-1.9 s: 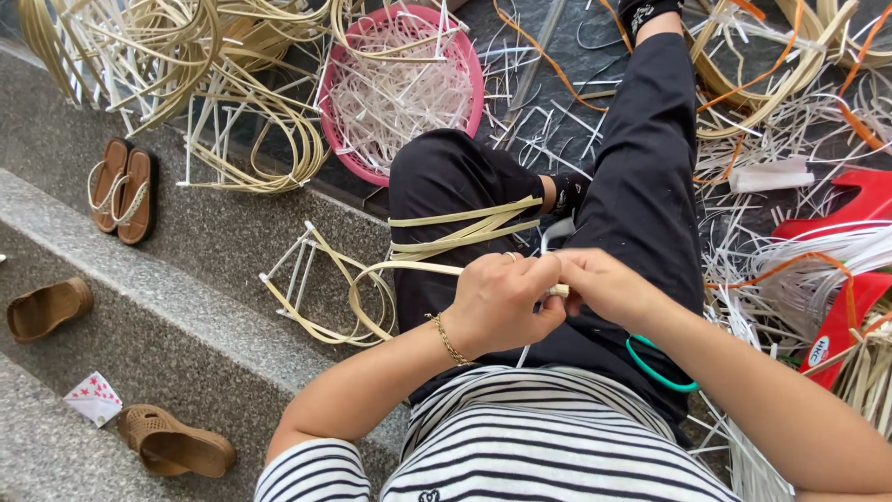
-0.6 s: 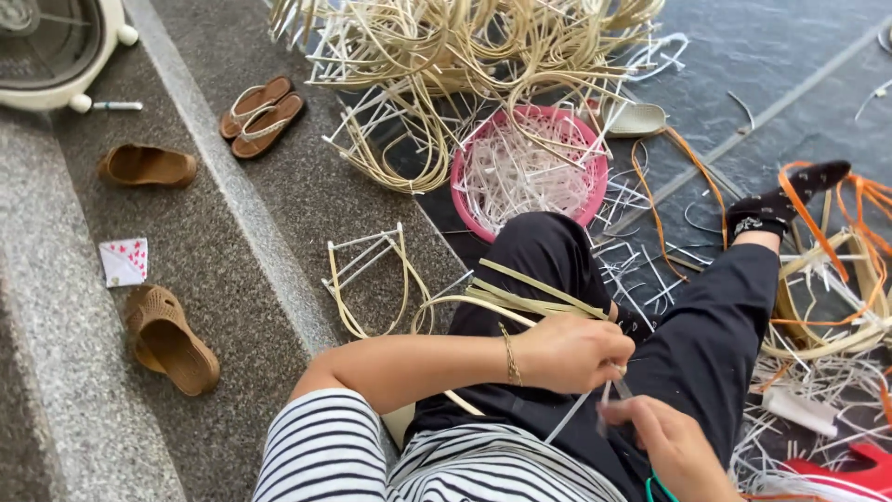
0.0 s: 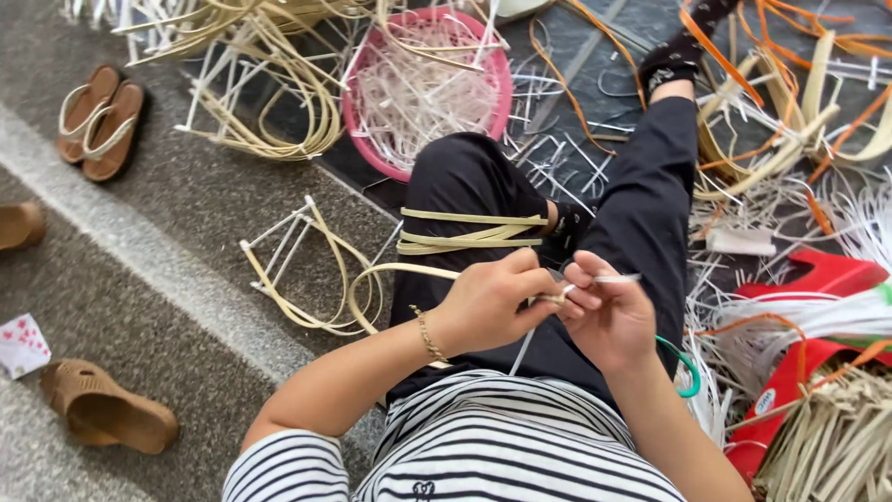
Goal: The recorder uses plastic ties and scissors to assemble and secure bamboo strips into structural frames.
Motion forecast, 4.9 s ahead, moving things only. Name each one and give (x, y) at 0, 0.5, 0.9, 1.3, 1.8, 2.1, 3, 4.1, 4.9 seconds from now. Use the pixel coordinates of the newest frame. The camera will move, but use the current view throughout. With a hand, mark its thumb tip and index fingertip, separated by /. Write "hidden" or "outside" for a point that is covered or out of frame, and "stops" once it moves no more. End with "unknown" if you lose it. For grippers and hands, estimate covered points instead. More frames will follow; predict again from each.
green-handled scissors: (666, 360) (666, 360) (666, 360) (666, 360) (666, 360) (666, 360) (645, 400) (638, 344) (638, 344)
U-shaped bamboo frame with white crossbar: (418, 286) (417, 296) (416, 293) (420, 292) (419, 292) (417, 298) (462, 194) (570, 263) (335, 254)
left hand: (558, 312)/(555, 299) (549, 305)/(552, 298) (558, 309)/(550, 295) (549, 305)/(552, 290) (545, 309)/(569, 300) (534, 311)/(562, 302) (538, 296)/(550, 295) (455, 182)/(463, 154) (436, 217)/(432, 192)
right hand: (614, 271)/(592, 262) (572, 302)/(591, 284) (572, 301)/(564, 283) (576, 282)/(570, 276) (555, 311)/(548, 291) (553, 301)/(555, 301) (640, 421)/(613, 377) (646, 326)/(601, 312) (539, 295)/(533, 263)

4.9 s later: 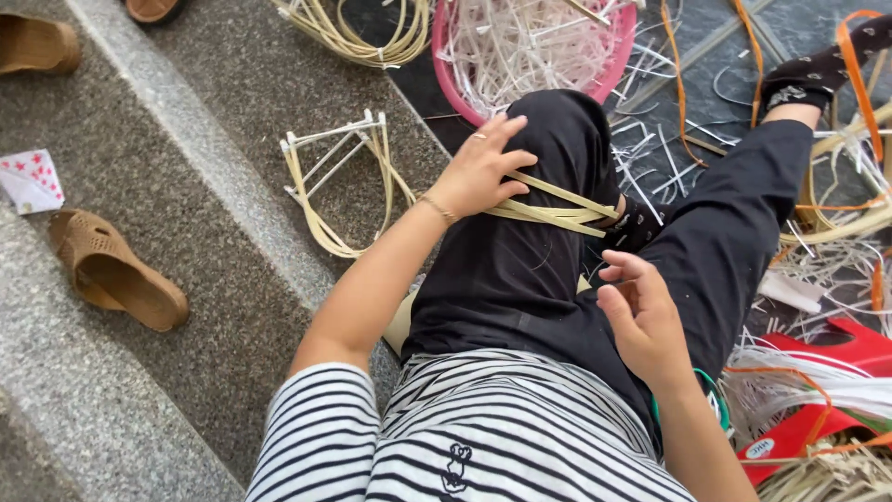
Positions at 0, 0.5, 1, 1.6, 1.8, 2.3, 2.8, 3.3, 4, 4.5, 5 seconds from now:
long bamboo strip: (544, 187) (548, 127) (530, 314) (558, 308) (556, 298) (556, 283) (569, 257) (550, 259) (541, 233) (537, 224) (639, 221)
short bamboo crossbar with bent ends: hidden hidden hidden hidden hidden hidden (865, 316) (724, 312) (654, 325) (642, 315) (658, 305)
left hand: (518, 177)/(524, 149) (451, 159)/(456, 146) (590, 212)/(625, 186) (607, 205)/(626, 167) (594, 196)/(609, 158) (583, 182)/(596, 140) (606, 114)/(628, 95) (642, 187)/(676, 161) (687, 267)/(716, 256) (674, 276)/(707, 265) (668, 255)/(673, 247)
right hand: (609, 290)/(613, 256) (548, 331)/(555, 271) (702, 370)/(702, 348) (708, 346)/(707, 342) (673, 323)/(670, 321) (696, 302)/(694, 305) (867, 319)/(863, 309) (757, 300)/(727, 280) (653, 297)/(630, 286) (637, 289)/(615, 289) (660, 279)/(644, 264)

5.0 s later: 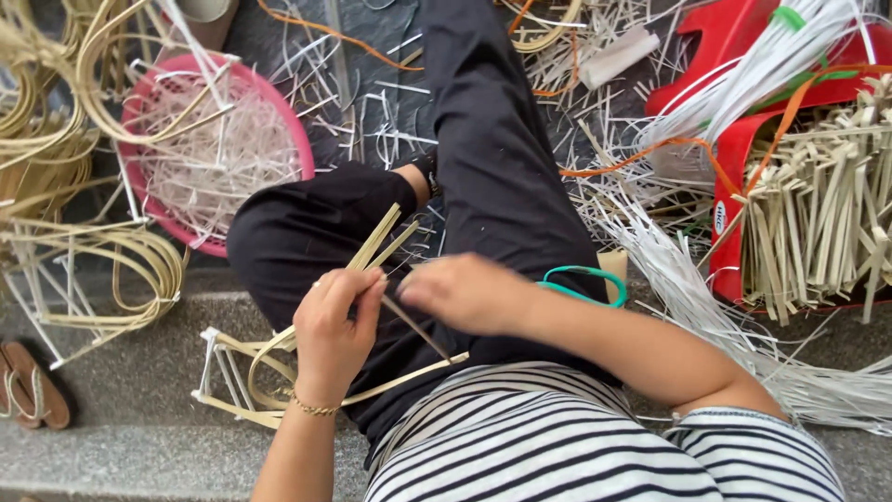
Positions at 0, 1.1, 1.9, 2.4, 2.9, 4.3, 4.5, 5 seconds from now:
long bamboo strip: (272, 370) (374, 320) (369, 322) (359, 331) (252, 372) (335, 381) (338, 363) (339, 362)
short bamboo crossbar with bent ends: (415, 326) (417, 272) (417, 270) (411, 275) (399, 314) (391, 307) (390, 293) (384, 289)
loose bundle of white plastic ties: (767, 370) (767, 370) (767, 370) (767, 370) (767, 370) (767, 370) (767, 370) (753, 347)
white plastic tie strip: hidden hidden (645, 15) (579, 37) (499, 64) hidden hidden hidden
left hand: (384, 282)/(377, 278) (365, 233)/(361, 227) (361, 228)/(357, 222) (358, 231)/(354, 228) (352, 275)/(350, 273) (333, 260)/(329, 256) (331, 246)/(327, 245) (325, 237)/(322, 238)
right hand: (418, 283)/(408, 273) (578, 165)/(580, 156) (668, 50)/(667, 57) outside (476, 71)/(480, 81) (581, 198)/(607, 189) (624, 248)/(637, 223) (630, 320)/(662, 285)

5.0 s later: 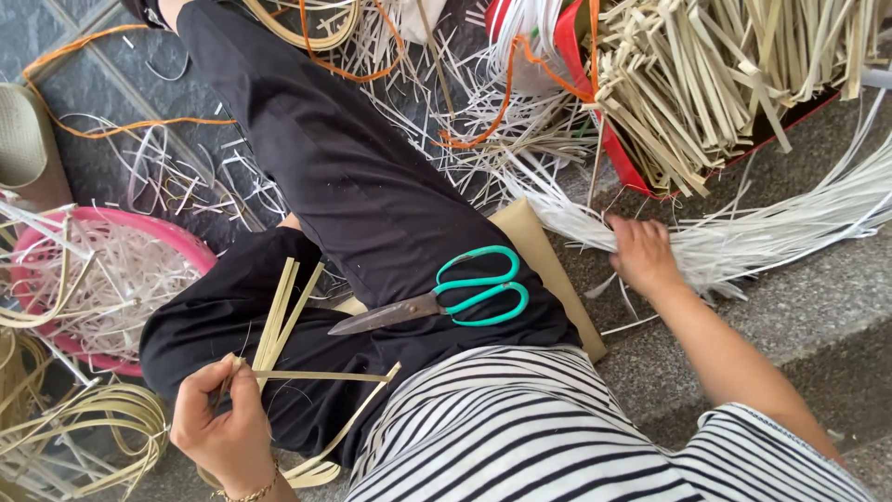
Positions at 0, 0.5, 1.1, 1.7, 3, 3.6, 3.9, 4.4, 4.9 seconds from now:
long bamboo strip: (300, 469) (299, 479) (306, 480) (297, 471) (232, 501) (317, 473) (306, 487) (228, 486) (223, 480)
short bamboo crossbar with bent ends: (321, 375) (330, 381) (333, 381) (330, 382) (332, 388) (332, 381) (333, 389) (335, 385) (333, 380)
loose bundle of white plastic ties: (732, 244) (783, 253) (737, 274) stops
left hand: (237, 362)/(234, 365) (246, 363)/(242, 367) (254, 360)/(250, 366) (254, 370)/(246, 370) (262, 376)/(254, 377) (254, 368)/(247, 369) (261, 376)/(252, 376) (260, 373)/(253, 374) (261, 368)/(253, 366)
right hand: (609, 256)/(625, 209) (689, 267)/(699, 249) (766, 171)/(776, 164) (547, 170)/(542, 148) (705, 73)/(711, 22) outside (642, 93)/(638, 101) (514, 133)/(530, 117) (532, 165)/(528, 173)

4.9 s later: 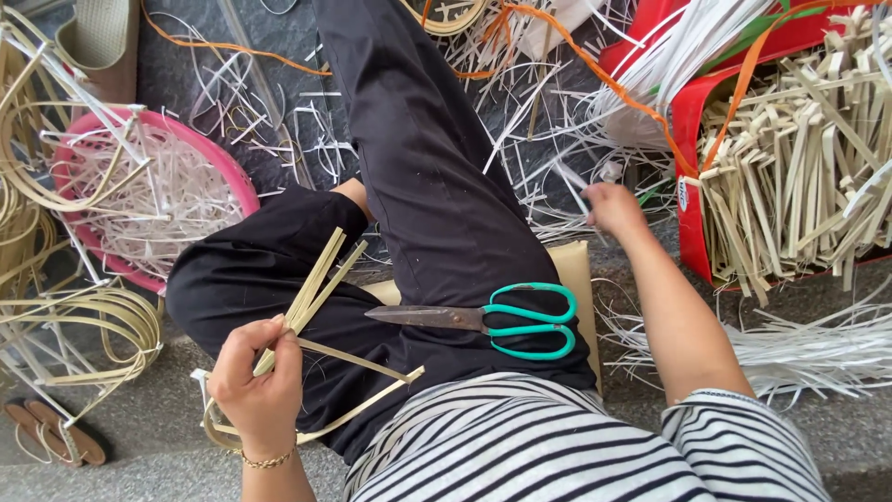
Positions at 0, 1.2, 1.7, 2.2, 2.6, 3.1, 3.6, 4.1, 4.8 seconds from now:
long bamboo strip: (223, 432) (222, 444) (214, 448) (214, 457) (219, 458) (320, 436) (310, 455) (327, 429) (352, 403)
short bamboo crossbar with bent ends: (351, 358) (354, 365) (351, 367) (354, 380) (354, 375) (367, 342) (370, 367) (378, 348) (382, 336)
small bunch of white tie offcuts: hidden hidden hidden hidden hidden hidden hidden (631, 93) (499, 33)
left hand: (284, 327)/(276, 324) (286, 330)/(281, 328) (289, 334)/(284, 329) (298, 343)/(293, 344) (295, 338)/(290, 335) (300, 306)/(299, 303) (304, 326)/(298, 323) (310, 309)/(304, 306) (317, 302)/(311, 295)
right hand: (588, 188)/(580, 195) (559, 176)/(559, 166) (582, 153)/(584, 153) (526, 32)/(551, 32) (856, 196)/(844, 200) (678, 370)/(673, 383) (573, 189)/(569, 175) (598, 89)/(578, 78) (497, 45)/(498, 37)

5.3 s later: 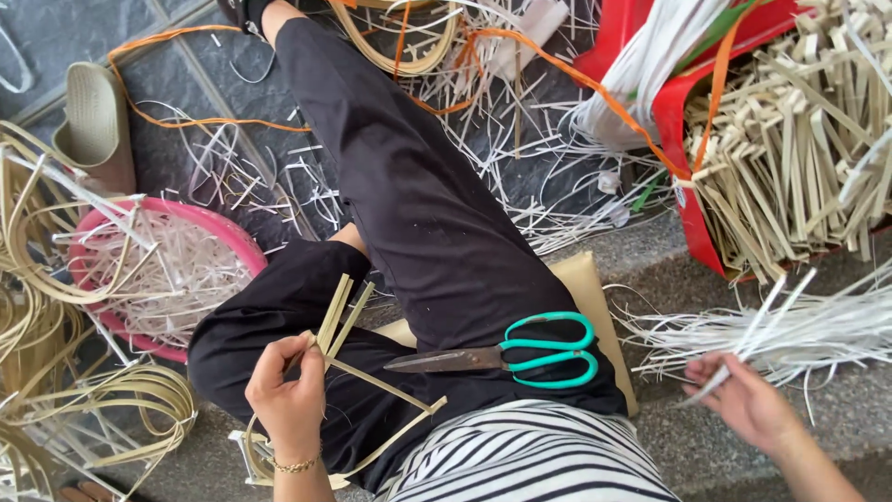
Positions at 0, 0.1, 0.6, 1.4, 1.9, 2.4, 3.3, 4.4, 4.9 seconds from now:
long bamboo strip: (334, 478) (336, 479) (357, 452) (336, 445) (355, 442) (346, 464) (332, 494) (326, 458) (330, 472)
short bamboo crossbar with bent ends: (376, 382) (378, 382) (377, 380) (371, 368) (372, 375) (368, 387) (365, 395) (356, 382) (370, 389)
small bunch of white tie offcuts: (746, 342) (727, 356) hidden hidden hidden hidden hidden hidden hidden
handful of white plastic tie scraps: hidden hidden hidden (555, 69) (444, 113) (601, 80) hidden hidden hidden
clump of white plastic scraps: hidden hidden hidden hidden hidden (542, 226) (542, 226) (537, 239) (525, 140)
left hand: (310, 344)/(306, 340) (310, 342)/(306, 338) (315, 343)/(309, 338) (308, 336)/(300, 330) (308, 343)/(301, 337) (309, 352)/(302, 346) (295, 358)/(291, 360) (286, 358)/(279, 352) (297, 360)/(291, 358)
right hand: (713, 353)/(700, 360) (707, 377)/(719, 384) (449, 98)/(447, 67) (535, 72)/(525, 87) (444, 127)/(463, 121) (592, 71)/(578, 77) (708, 311)/(742, 284) (538, 262)/(547, 239) (527, 157)/(528, 164)

